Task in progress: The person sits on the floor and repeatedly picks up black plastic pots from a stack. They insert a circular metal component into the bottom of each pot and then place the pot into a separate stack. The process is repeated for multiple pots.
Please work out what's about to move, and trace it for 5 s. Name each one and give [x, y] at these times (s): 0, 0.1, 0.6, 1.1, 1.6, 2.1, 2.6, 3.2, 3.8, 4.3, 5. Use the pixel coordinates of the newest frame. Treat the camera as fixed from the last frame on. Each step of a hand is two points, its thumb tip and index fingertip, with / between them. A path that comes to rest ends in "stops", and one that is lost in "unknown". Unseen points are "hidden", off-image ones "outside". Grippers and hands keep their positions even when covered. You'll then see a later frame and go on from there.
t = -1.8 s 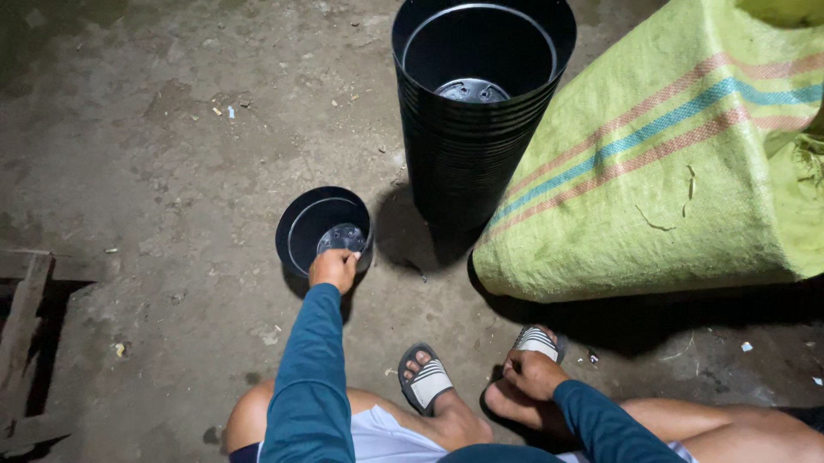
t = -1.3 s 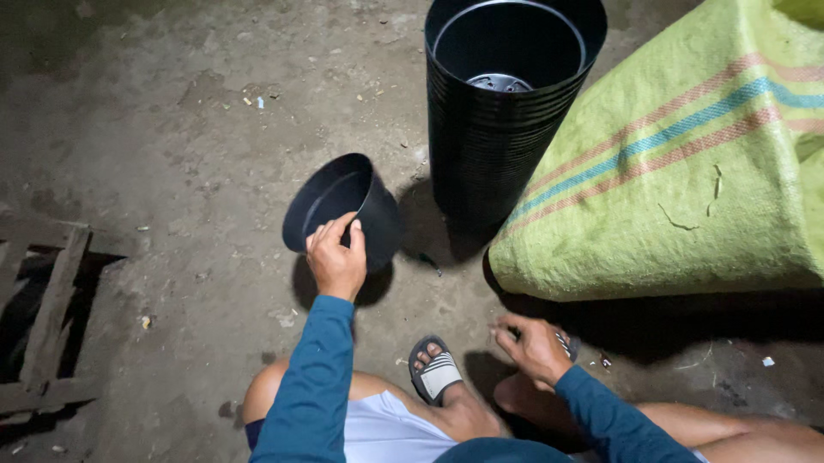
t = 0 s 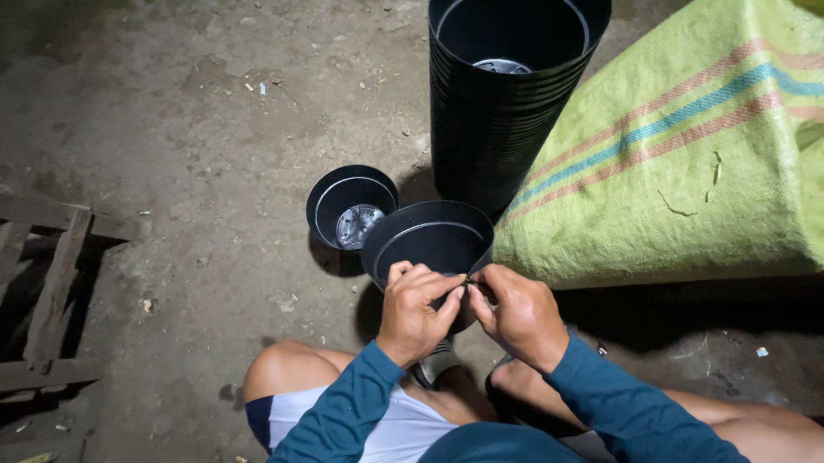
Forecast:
black plastic pot: [427, 255] [429, 254] [410, 242] [468, 250] [481, 265] [439, 284] [441, 289] [434, 269] [435, 260] [507, 300] [456, 278]
small metal blade: [472, 283] [472, 285] [520, 258] [558, 236] [524, 265] [485, 299] [481, 299] hidden hidden [553, 223] [519, 276]
left hand: [460, 293]/[461, 282] [462, 294]/[464, 283] [440, 294]/[442, 282] [466, 329]/[471, 316] [451, 324]/[459, 316] [449, 292]/[450, 284] [455, 296]/[457, 287] [465, 303]/[468, 292] [467, 317]/[471, 302] [481, 388]/[486, 357] [467, 343]/[475, 329]
right hand: [468, 293]/[477, 282] [470, 292]/[479, 283] [510, 276]/[498, 278] [536, 247]/[553, 248] [550, 217]/[561, 226] [474, 302]/[481, 286] [474, 305]/[474, 290] [471, 306]/[481, 297] [536, 255]/[537, 275] [531, 237]/[556, 235] [546, 242]/[539, 232]

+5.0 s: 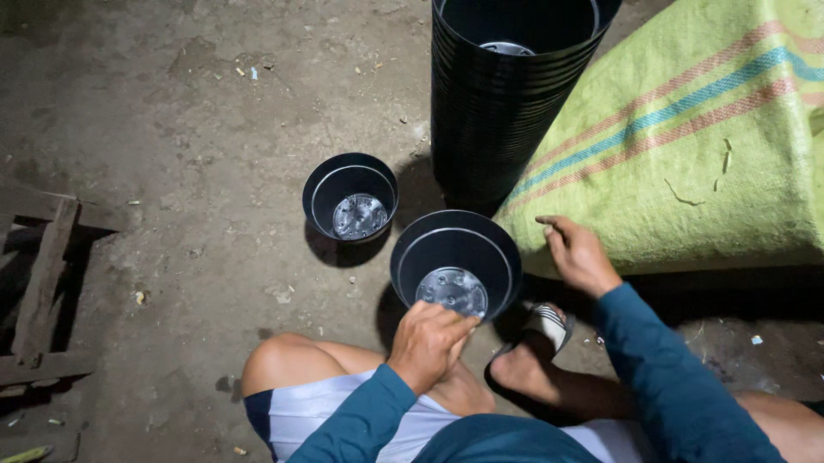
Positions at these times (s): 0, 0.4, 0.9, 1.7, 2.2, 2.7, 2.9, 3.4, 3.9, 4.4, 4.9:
black plastic pot: [456, 268] [444, 272] [448, 273] [449, 270] [453, 280] [344, 90] outside outside stops
black plastic pot: [350, 198] [350, 198] [350, 198] [350, 198] [350, 198] [350, 198] [350, 198] [350, 198] [344, 198] [345, 198] [381, 225]
small metal blade: [521, 266] [498, 303] [493, 302] hidden hidden hidden hidden hidden hidden hidden hidden
left hand: [468, 334]/[477, 319] [462, 292]/[464, 283] [470, 297]/[472, 286] [478, 315]/[482, 303] [474, 328]/[482, 314] [400, 191]/[405, 163] [474, 25]/outside [408, 108]/[397, 91] [372, 228]/[369, 227] [368, 227]/[362, 232] [372, 209]/[365, 202]
right hand: [548, 230]/[541, 220] [488, 304]/[491, 293] [486, 304]/[488, 293] [486, 313]/[495, 309] [492, 322]/[496, 320] [535, 332]/[534, 336] [521, 351]/[517, 348] [520, 350]/[521, 347] [519, 354]/[521, 351] [517, 355]/[517, 354] [491, 312]/[490, 300]

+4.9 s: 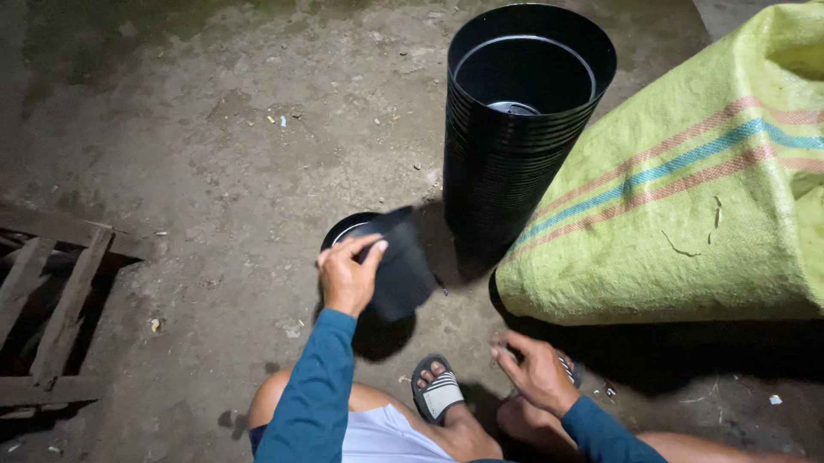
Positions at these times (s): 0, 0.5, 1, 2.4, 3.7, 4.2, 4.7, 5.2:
black plastic pot: [390, 264] [449, 303] [433, 290] [492, 289] [453, 304] [453, 303] [448, 293] [455, 307]
small metal blade: hidden [474, 300] [477, 309] hidden [497, 328] [498, 330] [518, 313] [535, 298]
left hand: [382, 248]/[377, 241] [448, 298]/[444, 291] [458, 311]/[458, 303] [480, 368]/[485, 356] [471, 325]/[470, 316] [472, 327]/[471, 319] [477, 337]/[480, 326] [485, 347]/[489, 332]
right hand: [494, 352]/[493, 341] [467, 305]/[469, 291] [474, 319]/[478, 304] [551, 277]/[554, 272] [487, 331]/[490, 318] [489, 334]/[493, 321] [486, 334]/[496, 328] [516, 341]/[506, 345]

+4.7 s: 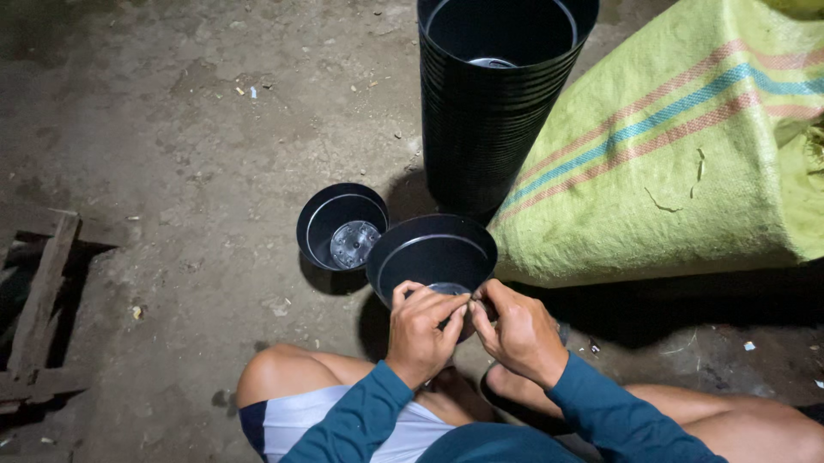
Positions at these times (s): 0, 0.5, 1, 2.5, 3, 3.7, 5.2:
black plastic pot: [431, 266] [441, 280] [458, 283] [452, 291] [450, 294] [442, 284] outside
small metal blade: [504, 283] [521, 268] [535, 255] [494, 312] [493, 313] [489, 318] hidden
left hand: [463, 309]/[466, 298] [471, 318]/[475, 304] [511, 343]/[514, 318] [462, 309]/[464, 298] [463, 312]/[465, 300] [468, 322]/[471, 311] [513, 13]/outside
right hand: [473, 305]/[482, 299] [502, 311]/[494, 315] [516, 263]/[529, 270] [483, 313]/[486, 302] [484, 315]/[485, 305] [480, 321]/[491, 313] [514, 360]/[513, 353]

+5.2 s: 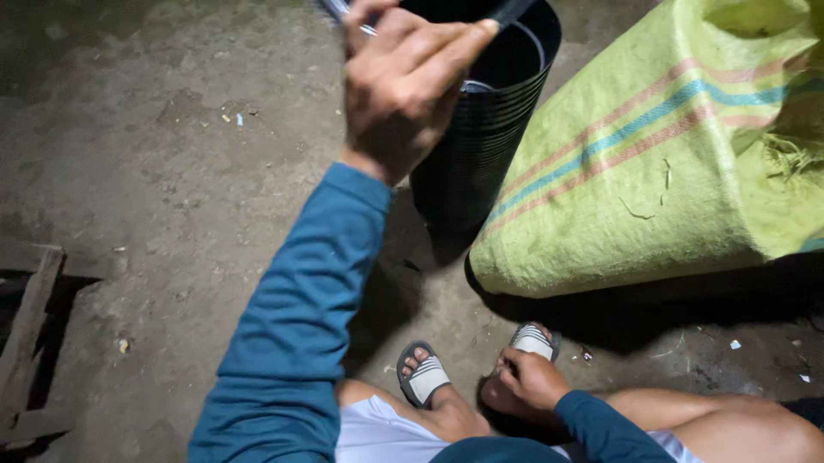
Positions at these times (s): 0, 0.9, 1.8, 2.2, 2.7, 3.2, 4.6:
black plastic pot: [431, 10] [472, 58] stops
black plastic pot: hidden [321, 252] [321, 260] [340, 291] [361, 270] [362, 269] [407, 291]
left hand: [469, 51]/[496, 13] [356, 266]/[355, 265] [342, 265]/[341, 255] [354, 257]/[343, 252] [408, 301]/[403, 290] [402, 298]/[399, 292] [419, 288]/[420, 278]
right hand: [503, 373]/[503, 366] [503, 376]/[502, 368] [503, 376]/[502, 368] [500, 374]/[502, 368] [502, 374]/[503, 367] [500, 375]/[502, 367] [437, 294]/[438, 282]

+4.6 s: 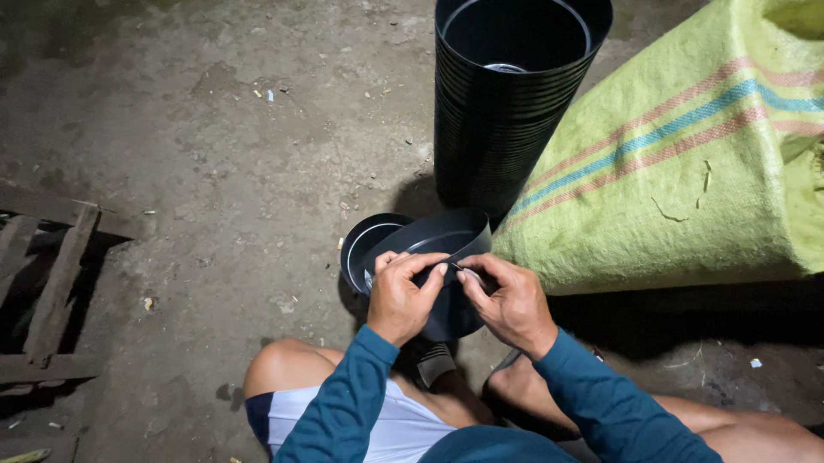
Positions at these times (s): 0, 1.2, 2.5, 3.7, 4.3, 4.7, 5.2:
black plastic pot: [435, 268] [434, 241] [456, 294] [443, 283] [440, 279] [433, 258] [491, 300]
small metal blade: [467, 273] hidden hidden [486, 306] [489, 316] hidden hidden
left hand: [444, 268]/[445, 259] [462, 294]/[466, 280] [463, 299]/[469, 291] [468, 311]/[471, 301] [469, 322]/[471, 312] [457, 317]/[463, 306] [499, 374]/[500, 347]
right hand: [462, 276]/[463, 264] [486, 292]/[485, 286] [545, 253]/[540, 242] [487, 315]/[491, 300] [482, 324]/[489, 314] [532, 288]/[525, 292] [532, 253]/[527, 249]

